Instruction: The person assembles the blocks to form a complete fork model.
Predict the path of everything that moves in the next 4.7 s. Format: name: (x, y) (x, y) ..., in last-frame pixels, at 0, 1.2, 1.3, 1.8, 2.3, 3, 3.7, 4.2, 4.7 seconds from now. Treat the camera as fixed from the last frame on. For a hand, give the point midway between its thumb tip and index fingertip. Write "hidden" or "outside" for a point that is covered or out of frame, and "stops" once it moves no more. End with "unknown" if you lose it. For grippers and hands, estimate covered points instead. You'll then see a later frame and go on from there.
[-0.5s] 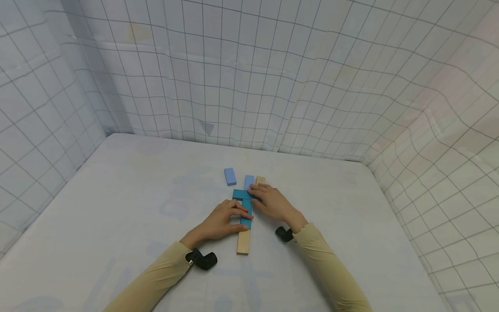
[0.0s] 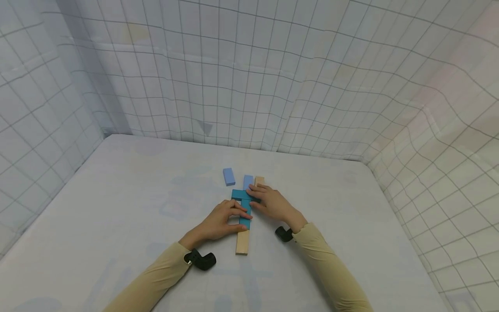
left hand: (242, 224) (242, 224) (242, 224) (240, 225) (232, 194) (228, 190) (231, 194) stops

